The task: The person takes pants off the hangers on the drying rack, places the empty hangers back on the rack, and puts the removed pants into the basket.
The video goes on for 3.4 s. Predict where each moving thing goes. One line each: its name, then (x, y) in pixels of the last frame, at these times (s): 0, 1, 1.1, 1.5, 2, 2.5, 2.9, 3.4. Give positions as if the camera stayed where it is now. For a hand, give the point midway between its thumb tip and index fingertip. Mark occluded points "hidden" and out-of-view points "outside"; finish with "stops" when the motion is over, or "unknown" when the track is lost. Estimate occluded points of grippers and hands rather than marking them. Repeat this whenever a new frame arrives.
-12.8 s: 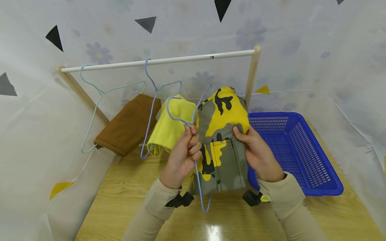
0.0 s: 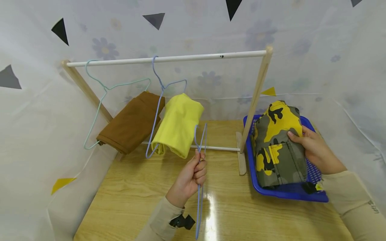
yellow and gray camouflage pants: (279, 145) (285, 147) (286, 148) (289, 149) (290, 152) (292, 155) (292, 154) (286, 155)
right hand: (291, 128) (301, 133) (302, 133) (310, 136) unknown

